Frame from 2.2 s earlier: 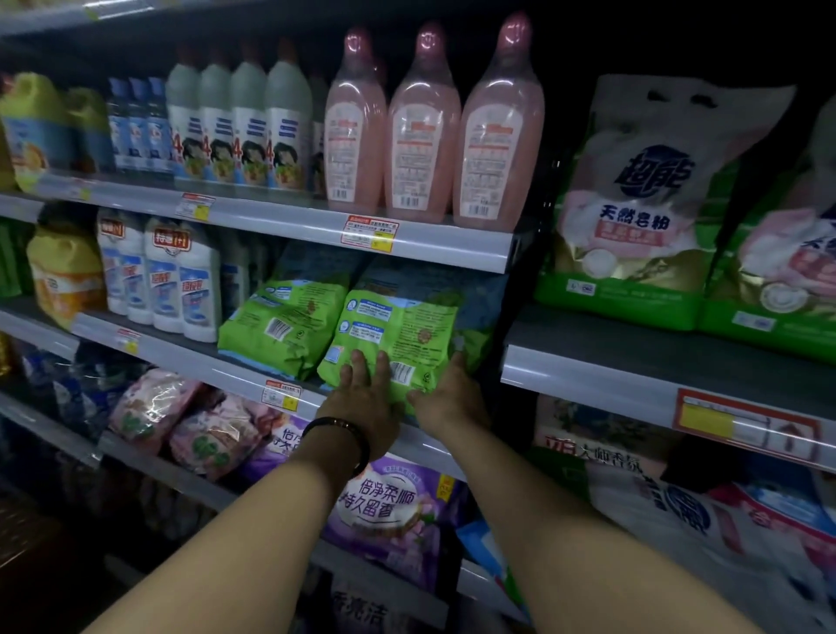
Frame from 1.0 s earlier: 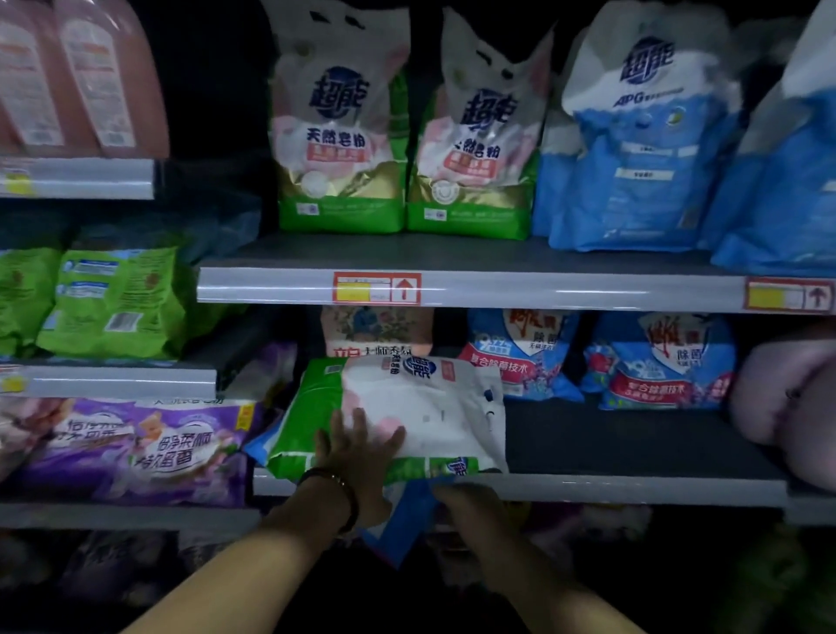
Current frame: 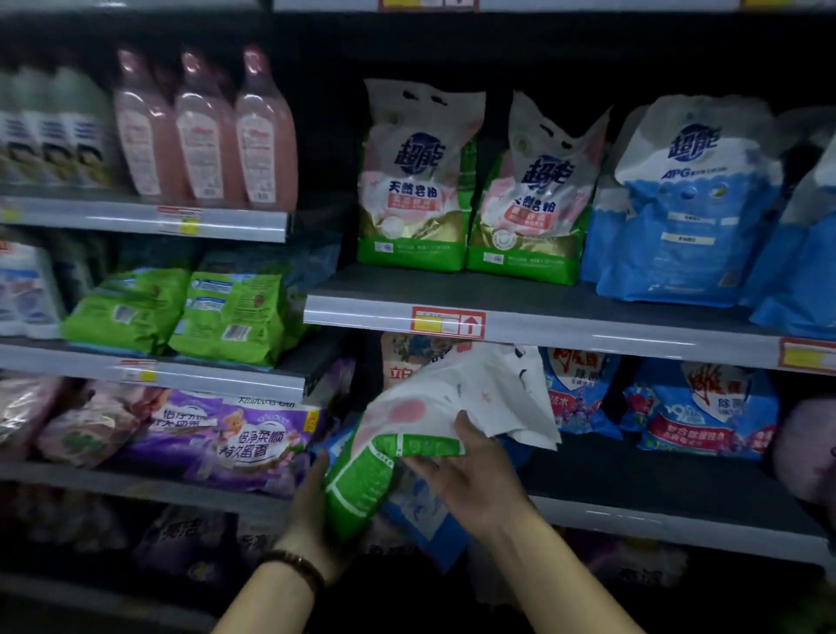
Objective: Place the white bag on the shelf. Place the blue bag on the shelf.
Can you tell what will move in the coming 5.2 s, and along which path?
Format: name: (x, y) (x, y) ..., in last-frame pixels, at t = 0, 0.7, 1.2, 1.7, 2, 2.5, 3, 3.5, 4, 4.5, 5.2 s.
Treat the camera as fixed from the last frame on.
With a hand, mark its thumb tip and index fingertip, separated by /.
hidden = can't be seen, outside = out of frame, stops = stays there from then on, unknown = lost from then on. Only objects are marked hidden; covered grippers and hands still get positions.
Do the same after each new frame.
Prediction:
white and green soap powder bag: (431, 418) (481, 442) (471, 240) (450, 261) (441, 264) stops
blue laundry powder bag: (421, 503) (421, 503) (421, 503) (421, 503) (421, 503) (419, 468) (421, 451) (514, 447) (598, 461) (670, 469) (682, 492)
left hand: (338, 447)/(376, 458) (388, 469)/(368, 438) (397, 220)/(379, 187) (430, 274)/(431, 250) (400, 321)/(415, 297) (401, 551)/(413, 503) (415, 533)/(411, 479) (468, 518)/(465, 458) (529, 498)/(577, 451) (605, 522)/(655, 499) (626, 584)/(598, 570)
right hand: (452, 416)/(429, 414) (528, 473)/(527, 447) (509, 272)/(507, 262) (477, 299)/(472, 306) (474, 360)/(469, 366) (439, 560)/(445, 561) (436, 477)/(436, 485) (575, 420)/(540, 420) (634, 464)/(635, 450) (687, 497)/(694, 499) (605, 545)/(603, 557)

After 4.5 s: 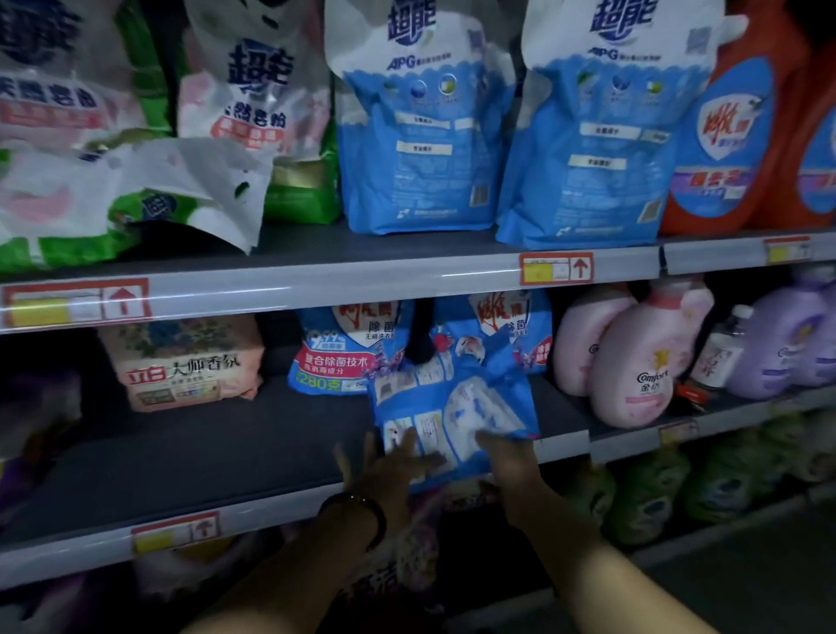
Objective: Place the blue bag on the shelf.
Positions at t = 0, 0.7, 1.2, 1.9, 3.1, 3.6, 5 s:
blue and white APG detergent pouch: hidden outside outside outside outside (207, 258) (406, 76)
left hand: (397, 489)/(444, 447) (378, 590)/(362, 572) outside outside outside (181, 342)/(140, 294) (352, 193)/(321, 142)
right hand: (471, 435)/(481, 433) (369, 538)/(366, 554) outside outside (88, 342)/(52, 527) (355, 248)/(491, 75) (435, 241)/(479, 167)

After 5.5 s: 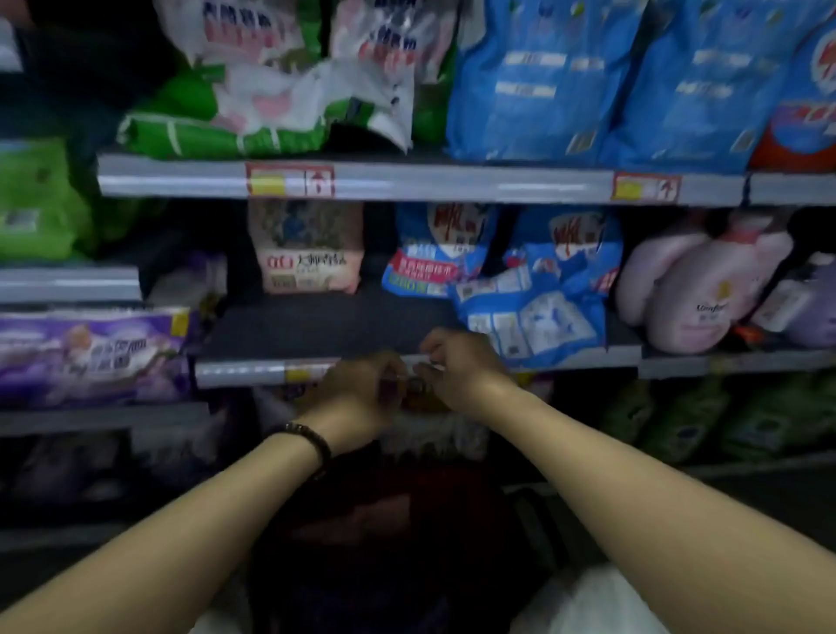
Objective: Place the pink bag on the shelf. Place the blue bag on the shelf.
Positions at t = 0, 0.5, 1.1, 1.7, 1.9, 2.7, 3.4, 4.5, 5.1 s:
pink detergent bag: (359, 523) (359, 523) (348, 529) (361, 474) (346, 443) (283, 344) (295, 290) stops
blue laundry powder bag: hidden (361, 614) (361, 614) (361, 614) (361, 614) hidden hidden (344, 613) (344, 568)
left hand: (401, 387)/(401, 380) (349, 493)/(350, 488) (347, 536)/(345, 539) (334, 534)/(335, 504) (326, 492)/(305, 467) (276, 372)/(284, 389) (315, 361)/(305, 324) (337, 553)/(338, 543) (332, 565)/(325, 559)
right hand: (415, 367)/(422, 360) (386, 508)/(394, 482) (383, 524)/(387, 520) (370, 423)/(391, 439) (364, 382)/(383, 394) (371, 373)/(399, 362) (327, 370)/(334, 333) (376, 605)/(377, 586) (386, 553)/(387, 551)

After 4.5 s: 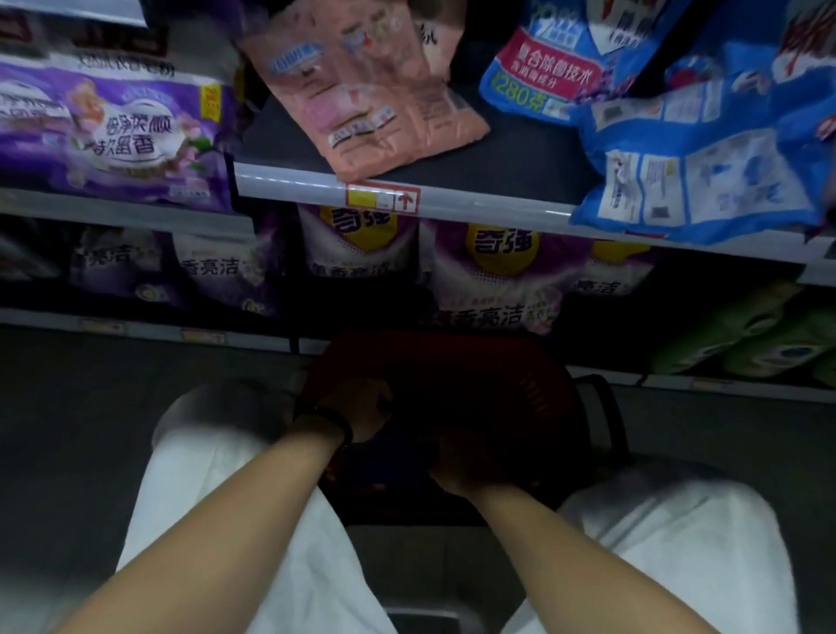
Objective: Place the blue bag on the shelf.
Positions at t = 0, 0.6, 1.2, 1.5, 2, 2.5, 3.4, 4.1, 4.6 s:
blue laundry powder bag: (392, 457) (397, 422) (492, 384) (534, 355) (620, 236) (714, 62) (586, 114) stops
left hand: (389, 406)/(390, 395) (385, 417)/(377, 409) (544, 459)/(490, 338) (571, 419)/(515, 315) (542, 294)/(556, 224) (610, 171)/(684, 61) (498, 260)/(511, 257) (402, 442)/(420, 442) (402, 468)/(404, 464)
right hand: (423, 457)/(424, 439) (441, 416)/(441, 414) (528, 321)/(513, 312) (576, 217)/(579, 270) outside/(735, 98) (630, 113)/(580, 140) (515, 305)/(515, 321) unknown

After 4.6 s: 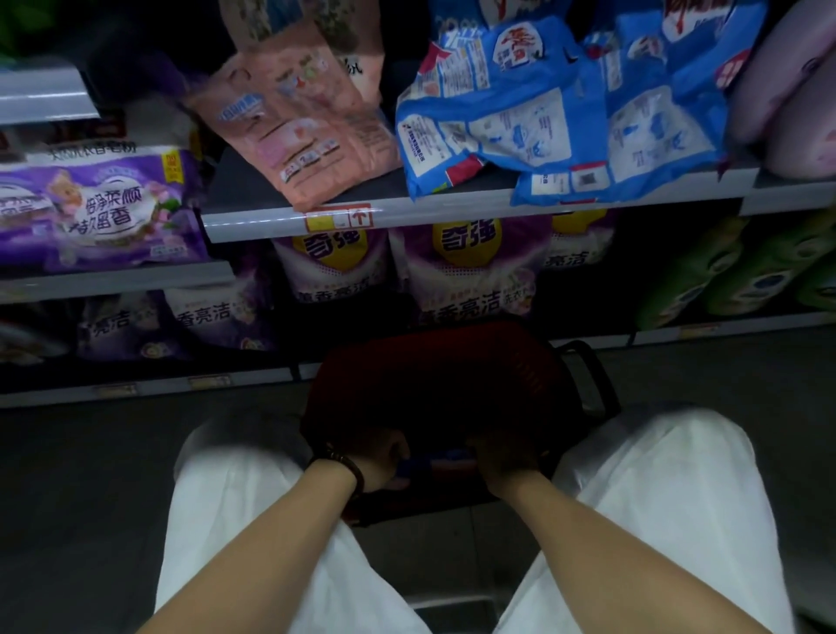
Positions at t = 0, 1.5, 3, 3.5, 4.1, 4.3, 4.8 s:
blue laundry powder bag: (640, 128) (640, 128) (640, 128) (640, 128) (650, 91) (613, 122) (544, 149)
blue laundry powder bag: (434, 467) (757, 236) outside outside outside outside (784, 54)
left hand: (405, 462)/(407, 458) (577, 242)/(565, 216) outside outside/(806, 119) outside/(820, 77) (751, 149)/(684, 157) (640, 114)/(595, 110)
right hand: (471, 448)/(474, 441) outside unknown

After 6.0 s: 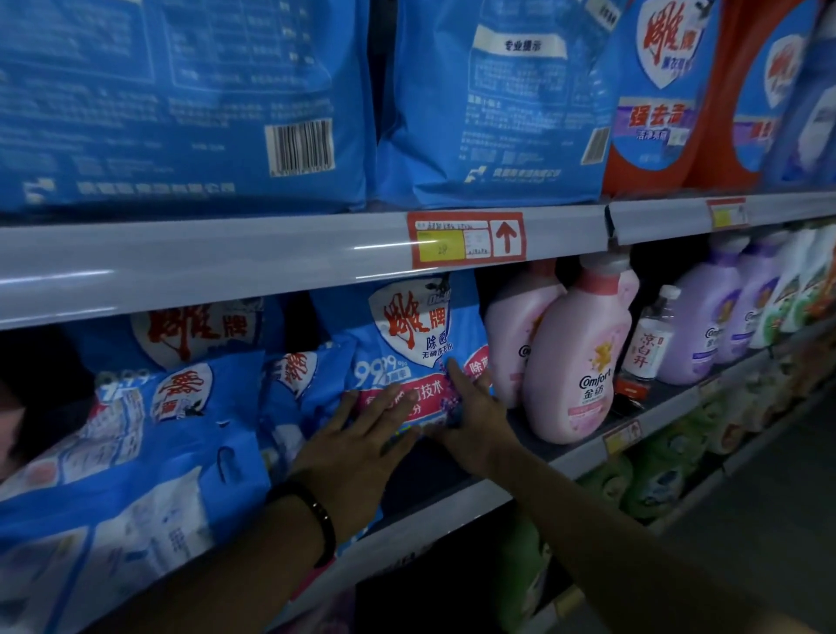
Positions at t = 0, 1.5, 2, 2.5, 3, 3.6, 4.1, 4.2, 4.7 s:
blue laundry powder bag: (300, 418) (269, 496) (152, 522) (99, 510) (76, 536) outside outside outside (177, 481)
blue laundry powder bag: (131, 490) outside outside outside stops
left hand: (381, 473)/(414, 421) outside/(66, 498) outside outside outside outside outside outside (81, 585)/(72, 494)
right hand: (423, 429)/(454, 357) (334, 464)/(371, 440) (185, 488)/(234, 437) (114, 480)/(115, 473) outside outside outside/(234, 622) outside/(236, 591) (248, 511)/(258, 459)

